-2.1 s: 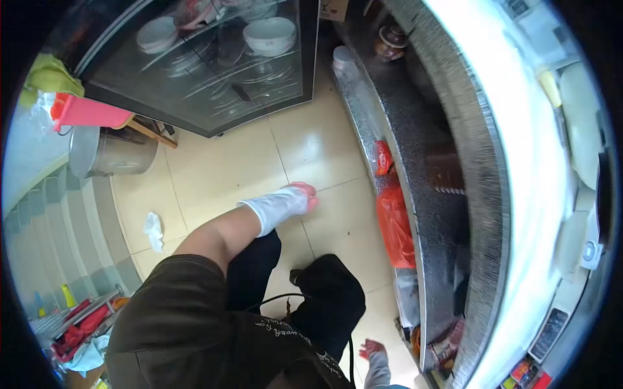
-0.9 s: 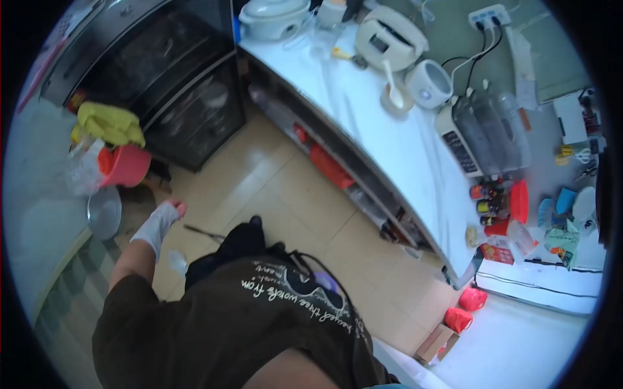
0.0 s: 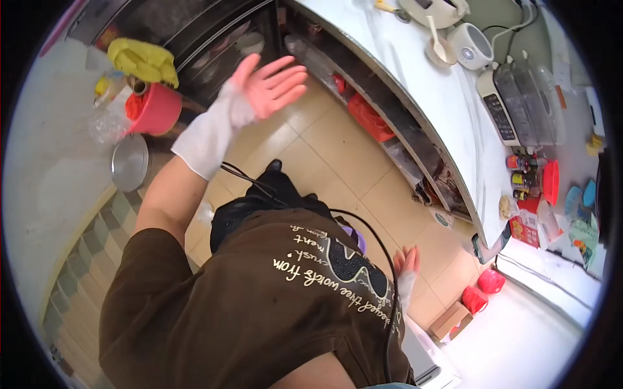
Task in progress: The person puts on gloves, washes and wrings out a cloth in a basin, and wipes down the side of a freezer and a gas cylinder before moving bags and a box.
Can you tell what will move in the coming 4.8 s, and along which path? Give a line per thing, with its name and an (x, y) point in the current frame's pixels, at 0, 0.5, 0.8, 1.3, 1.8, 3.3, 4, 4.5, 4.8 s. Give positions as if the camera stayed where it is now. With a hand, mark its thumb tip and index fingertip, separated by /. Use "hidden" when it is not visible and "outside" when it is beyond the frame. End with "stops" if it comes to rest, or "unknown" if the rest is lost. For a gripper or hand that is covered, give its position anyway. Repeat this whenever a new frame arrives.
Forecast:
pink and white rubber glove: hidden hidden hidden hidden hidden (382, 227) (252, 111) (252, 137) (253, 131)
left hand: (257, 55)/(292, 60) (397, 91)/(413, 118) (402, 111)/(417, 130) (414, 155)/(424, 163) (389, 127)/(382, 139) (413, 195)/(402, 195) (269, 87)/(262, 89) (255, 112)/(243, 114) (260, 106)/(253, 107)
right hand: (414, 252)/(416, 247) (420, 112)/(406, 90) (417, 130)/(396, 117) (431, 162)/(415, 147) (401, 149)/(391, 129) (396, 182)/(390, 173) (332, 285)/(331, 281) (339, 272)/(344, 271) (315, 307)/(322, 305)

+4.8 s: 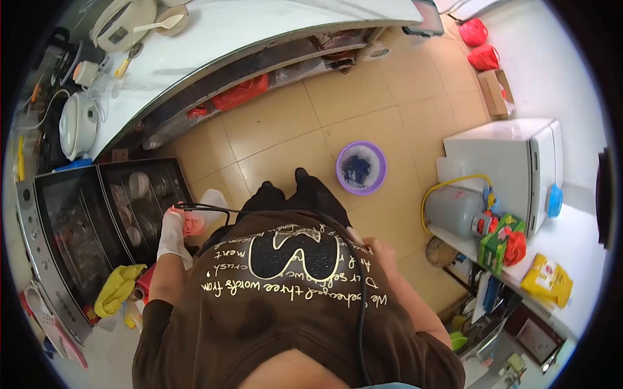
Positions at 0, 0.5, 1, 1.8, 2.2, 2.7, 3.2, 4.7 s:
smartphone: (354, 235) (367, 260) (380, 284) (375, 298) (386, 307) (385, 293) (408, 302) (418, 294)
pink and white rubber glove: (200, 218) (189, 199) (187, 215) (223, 214) (217, 221) (227, 234) (220, 232) (217, 229)
left hand: (180, 205)/(180, 211) (177, 183)/(173, 188) (175, 200)/(180, 210) (209, 197)/(207, 200) (205, 204)/(201, 206) (214, 219)/(208, 224) (202, 217)/(202, 222) (203, 215)/(202, 220)
right hand: (361, 254)/(362, 247) (321, 270)/(323, 264) (389, 298)/(379, 277) (382, 299)/(375, 292) (398, 307)/(383, 300) (388, 304)/(377, 301) (421, 305)/(404, 293) (430, 296)/(417, 283)

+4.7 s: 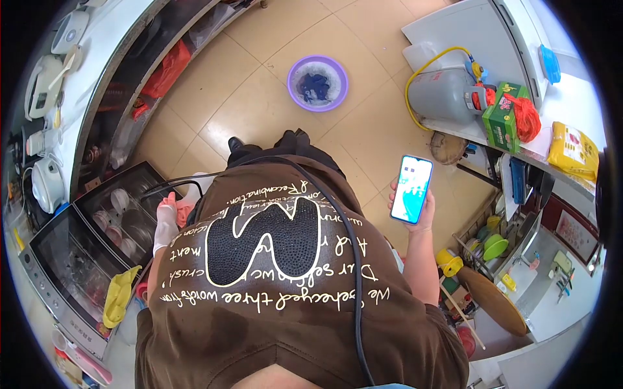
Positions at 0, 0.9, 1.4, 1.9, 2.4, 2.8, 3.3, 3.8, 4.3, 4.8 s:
smartphone: (411, 190) (410, 189) (410, 184) (402, 179) (380, 186) (379, 185) (379, 184) (380, 184) (370, 187) (343, 168)
right hand: (428, 188)/(405, 175) (428, 189)/(400, 172) (429, 185)/(400, 169) (423, 186)/(395, 167) (393, 180)/(381, 176) (382, 183)/(379, 177) (395, 174)/(383, 175) (390, 176)/(382, 174) (385, 179)/(369, 178) (355, 187)/(351, 180)

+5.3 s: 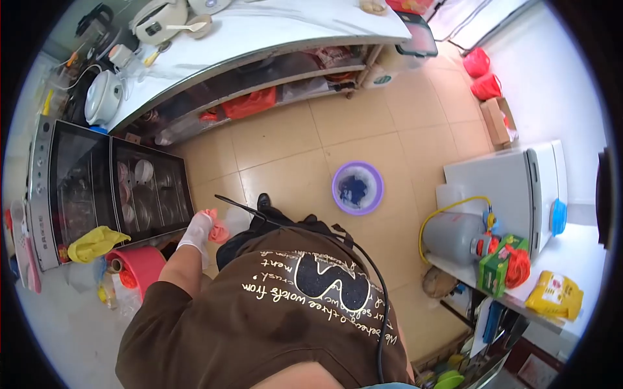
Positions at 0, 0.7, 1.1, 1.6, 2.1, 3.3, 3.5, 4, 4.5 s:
pink and white rubber glove: (225, 227) (230, 226) (223, 223) (230, 123) (259, 143) (302, 161) (297, 157) (295, 154) (272, 148)
left hand: (213, 211)/(208, 218) (218, 214)/(216, 219) (210, 206)/(208, 214) (191, 94)/(198, 101) (227, 108)/(225, 122) (297, 156)/(298, 163) (292, 152)/(292, 159) (304, 185)/(305, 188) (304, 171)/(307, 178)
right hand: (370, 304)/(367, 298) (357, 243)/(355, 240) (359, 232)/(359, 230) (336, 143)/(336, 134) (311, 147)/(310, 136) (293, 170)/(299, 166) (283, 176)/(289, 166) (313, 154)/(300, 146) (285, 155)/(278, 149)

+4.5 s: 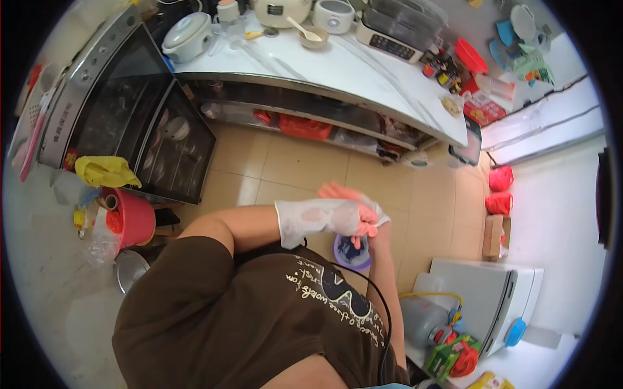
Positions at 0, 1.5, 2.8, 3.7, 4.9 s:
pink and white rubber glove: (356, 200) (366, 211) (373, 217) (364, 218) (376, 218)
left hand: (376, 232)/(372, 237) (366, 231)/(362, 229) (366, 240)/(362, 245) (375, 253)/(372, 252) (376, 245)/(378, 233)
right hand: (363, 211)/(356, 202) (356, 217)/(366, 200) (379, 191)/(372, 181) (359, 208)/(367, 191) (369, 207)/(371, 199)

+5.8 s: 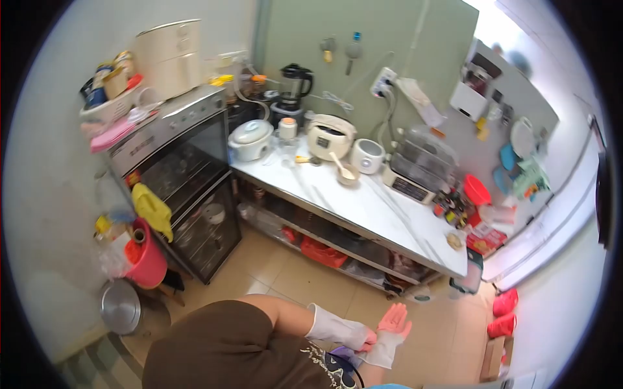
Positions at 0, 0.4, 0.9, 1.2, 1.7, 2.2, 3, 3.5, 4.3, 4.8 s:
left hand: (366, 350)/(366, 349) (366, 360)/(364, 360) (334, 299)/(330, 305) (356, 308)/(352, 312) (363, 323)/(358, 327) (345, 341)/(340, 342) (348, 360)/(344, 360) (353, 360)/(352, 365) (354, 363)/(352, 367) (352, 364)/(346, 365)
right hand: (414, 322)/(407, 310) (413, 339)/(402, 329) outside outside outside outside (333, 368)/(342, 364) (355, 365)/(353, 367) (358, 364)/(353, 365) (349, 366)/(354, 370)

